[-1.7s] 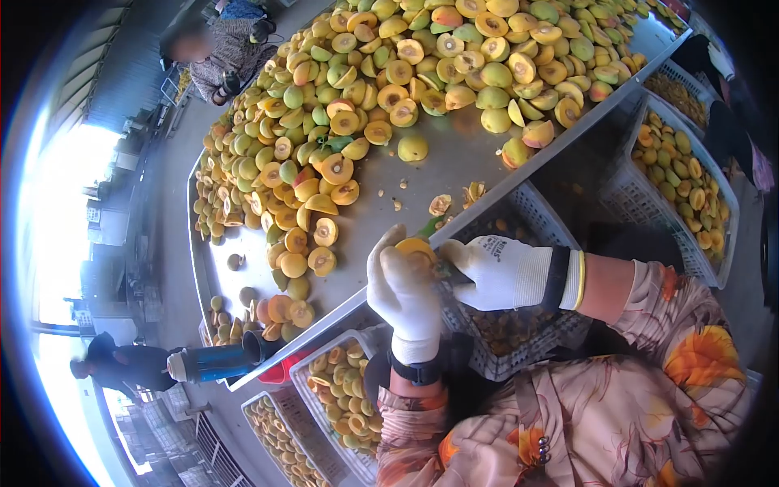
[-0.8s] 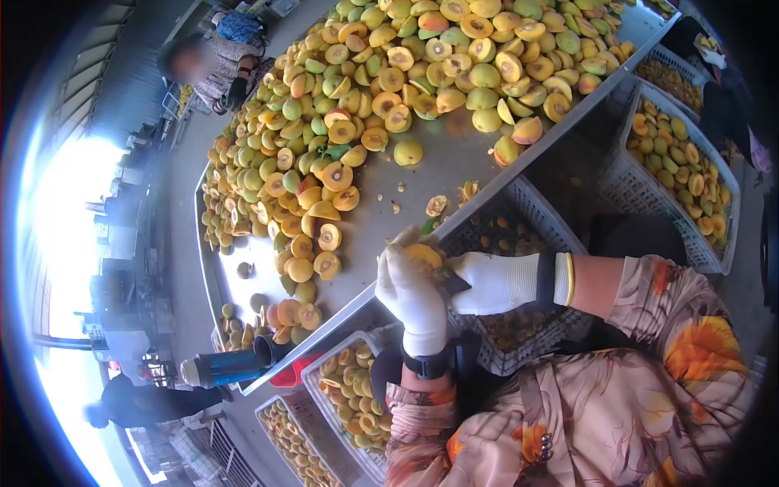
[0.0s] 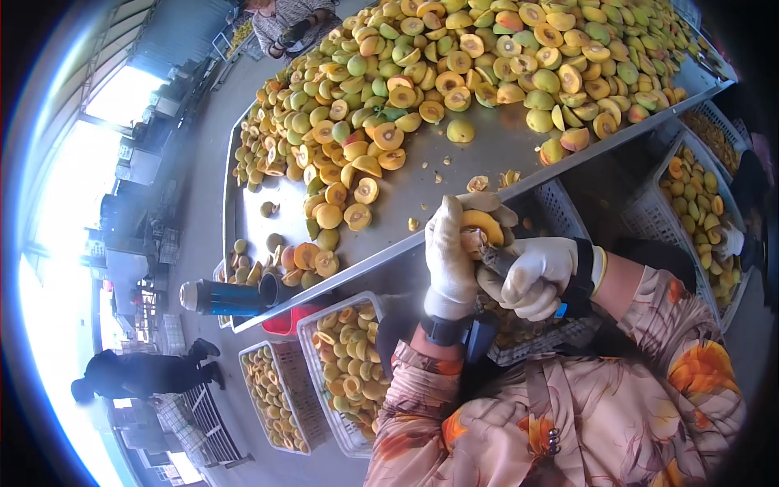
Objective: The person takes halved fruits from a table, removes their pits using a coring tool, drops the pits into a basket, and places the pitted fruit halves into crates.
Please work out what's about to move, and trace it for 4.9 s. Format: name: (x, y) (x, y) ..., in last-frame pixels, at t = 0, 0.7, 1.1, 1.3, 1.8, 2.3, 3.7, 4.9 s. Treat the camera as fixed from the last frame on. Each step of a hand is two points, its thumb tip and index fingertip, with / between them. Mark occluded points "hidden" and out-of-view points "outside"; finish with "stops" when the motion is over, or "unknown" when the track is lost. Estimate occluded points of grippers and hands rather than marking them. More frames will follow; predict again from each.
metal coring tool with dark green handle: (494, 257) (497, 299) (504, 282) (500, 280) (469, 245) (474, 243) (511, 297) (502, 277)
yellow peach half: (357, 217) (357, 217) (357, 217) (357, 217) (372, 213) (449, 222) (478, 260) hidden
left hand: (442, 200)/(489, 202) (358, 387)/(348, 371) (330, 306)/(321, 299) (343, 245)/(329, 236) (379, 211)/(381, 201) (418, 203)/(444, 195) (438, 233)/(488, 223) (375, 191)/(366, 187)
right hand: (508, 295)/(511, 297) (510, 322)/(507, 304) (512, 295)/(514, 275) (510, 292)/(511, 274) (473, 269)/(473, 243) (474, 260)/(472, 235) (541, 341)/(543, 337) (511, 291)/(507, 271)

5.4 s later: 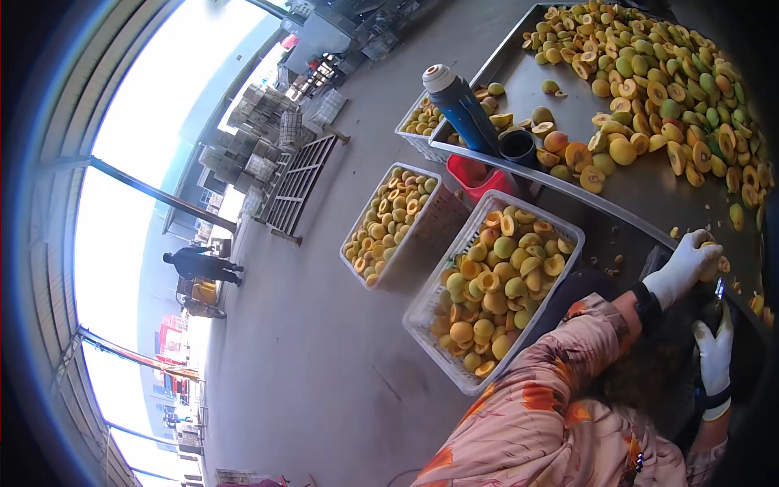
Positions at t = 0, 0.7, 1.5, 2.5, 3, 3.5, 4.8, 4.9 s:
metal coring tool with dark green handle: (717, 304) (703, 296) (705, 297) (733, 333) (688, 373) (695, 342) (711, 310) (712, 312)
yellow peach half: (708, 261) (701, 255) (704, 265) (728, 299) hidden hidden hidden hidden
yellow peach half: (593, 179) (593, 179) (593, 179) (593, 179) (593, 179) hidden (729, 280) (729, 281)
left hand: (719, 248)/(717, 249) (706, 217)/(716, 241) (715, 234)/(716, 248) (746, 278)/(747, 290) (614, 251)/(607, 239) (609, 188)/(592, 167) (733, 252)/(733, 262) (734, 252)/(734, 266)
right hand: (702, 325)/(710, 297) (694, 315)/(705, 301) (696, 306)/(705, 286) (717, 364)/(716, 363) (688, 391)/(689, 382) (696, 362)/(699, 352) (703, 317)/(712, 298) (704, 317)/(711, 301)

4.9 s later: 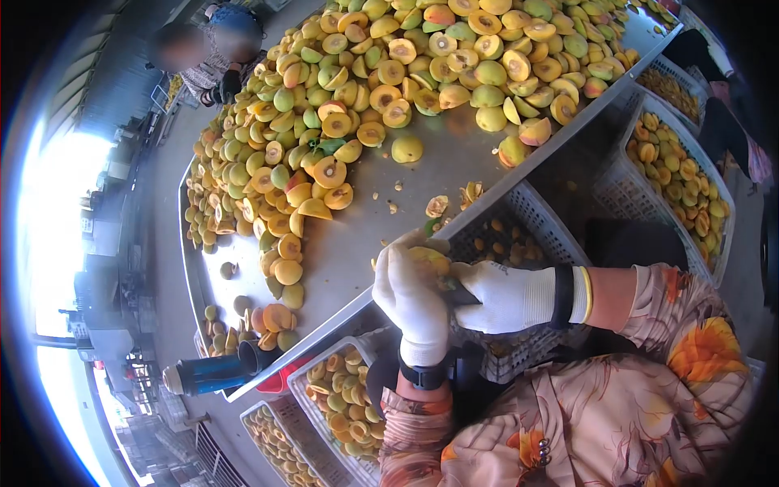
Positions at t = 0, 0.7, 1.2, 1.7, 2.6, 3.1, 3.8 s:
metal coring tool with dark green handle: (455, 290) (499, 338) (493, 304) (492, 274) (485, 203) (452, 273) (461, 285)
yellow peach half: (426, 263) (385, 368) hidden hidden hidden hidden hidden
yellow peach half: (338, 196) (338, 196) (338, 196) (366, 203) (457, 228) (420, 252) (432, 257)
left hand: (392, 248)/(418, 235) (354, 348)/(379, 325) (310, 295)/(295, 283) (354, 213)/(337, 191) (438, 230)/(446, 204) (380, 250)/(404, 226) (398, 241)/(421, 231)
right hand: (452, 310)/(442, 286) (539, 384)/(535, 372) (517, 314)/(506, 299) (530, 297)/(519, 285) (474, 242)/(463, 217) (453, 287)/(449, 264) (467, 319)/(455, 308)

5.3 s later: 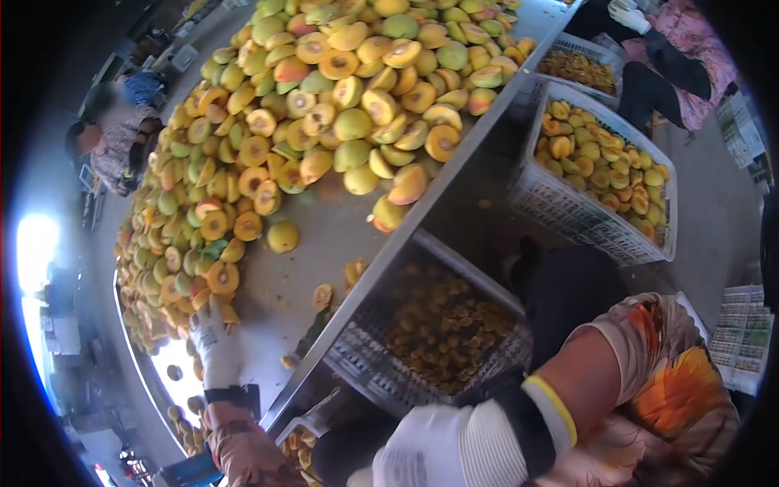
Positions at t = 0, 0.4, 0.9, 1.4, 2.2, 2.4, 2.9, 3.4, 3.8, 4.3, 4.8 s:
metal coring tool with dark green handle: hidden hidden (337, 384) (334, 388) (367, 394) (377, 407) (400, 432) outside (421, 408) (385, 390) (340, 381)
yellow peach half: (228, 313) (227, 329) (301, 363) (293, 373) (322, 384) (332, 392) (348, 419) (311, 463) hidden hidden hidden
yellow peach half: hidden hidden (215, 348) (215, 348) (215, 348) (215, 348) (215, 348) (215, 348) (215, 348) (216, 348) (295, 373)
left hand: (232, 328)/(212, 296) (230, 329)/(219, 327) (264, 370)/(285, 340) (256, 382)/(272, 352) (270, 399)/(294, 353) (277, 411)/(303, 362) (299, 443)/(314, 387) (274, 480)/(279, 428) (249, 437)/(231, 428) (218, 341)/(220, 335) (256, 385)/(278, 342)
right hand: outside/(411, 483) outside/(411, 476) (357, 401)/(350, 380) (337, 409)/(327, 387) (384, 429)/(370, 406) (399, 444)/(390, 418) (433, 465)/(420, 449) outside (448, 408)/(440, 392) (405, 395)/(401, 374) (353, 398)/(336, 373)

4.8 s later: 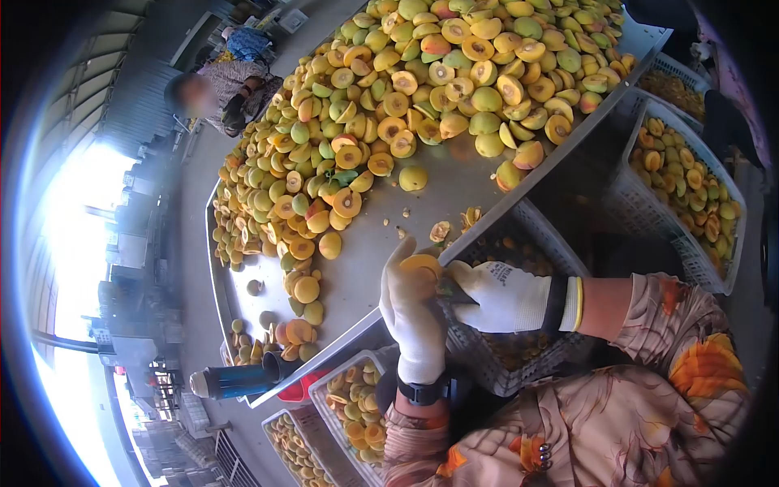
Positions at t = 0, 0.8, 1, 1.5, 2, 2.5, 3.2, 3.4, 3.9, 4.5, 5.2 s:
metal coring tool with dark green handle: (450, 290) (451, 305) (459, 283) (459, 299) (466, 309) (488, 345) (494, 335) (494, 339) (461, 284) (461, 292) (474, 314)
yellow peach half: (420, 269) (420, 281) (427, 280) (435, 280) (442, 293) (466, 335) hidden hidden hidden hidden hidden
yellow peach half: (330, 245) (330, 245) (330, 245) (330, 245) (330, 245) (330, 245) (330, 245) (330, 245) (373, 260) (429, 277) (447, 286)
left hand: (385, 270)/(408, 246) (391, 273)/(411, 260) (417, 267)/(423, 254) (408, 265)/(428, 256) (414, 272)/(450, 275) (424, 312)/(466, 304) (324, 358)/(317, 354) (329, 257)/(310, 254) (352, 265)/(365, 235) (401, 271)/(417, 252) (412, 273)/(443, 254)
right hand: (457, 307)/(450, 282) (451, 322)/(431, 305) (470, 297)/(462, 279) (457, 321)/(448, 297) (472, 348)/(472, 338) (507, 382)/(511, 373) (508, 346)/(508, 329) (510, 345)/(506, 328) (472, 307)/(472, 285) (461, 301)/(464, 285) (486, 352)/(485, 348)

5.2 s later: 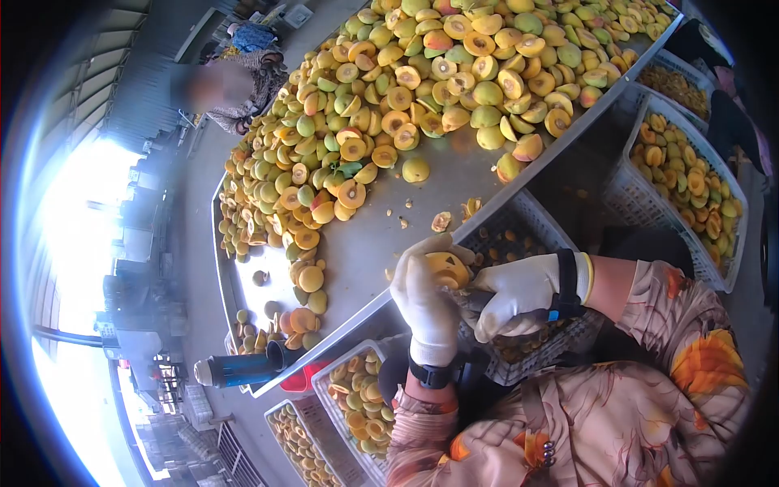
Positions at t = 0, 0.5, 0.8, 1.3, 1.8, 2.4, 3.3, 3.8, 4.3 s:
metal coring tool with dark green handle: (471, 298) (515, 323) (512, 320) (480, 274) (460, 241) (451, 283) (464, 291) (489, 332) (514, 335)
yellow peach half: (352, 194) (352, 194) (352, 194) (363, 211) (433, 260) (421, 266) (445, 265) (468, 309) (357, 435)
left hand: (411, 256)/(441, 240) (332, 371)/(317, 368) (340, 218)/(320, 214) (360, 208)/(357, 200) (432, 251)/(437, 238) (397, 257)/(407, 248) (410, 250)/(436, 240) (432, 296)/(457, 274) (340, 423)/(344, 413)
right hand: (482, 336)/(482, 333) (536, 331)/(530, 317) (534, 321)/(528, 312) (488, 284)/(487, 265) (457, 257)/(456, 238) (450, 299)/(451, 280) (472, 321)/(468, 313) (507, 373)/(515, 364) (527, 349)/(526, 329)

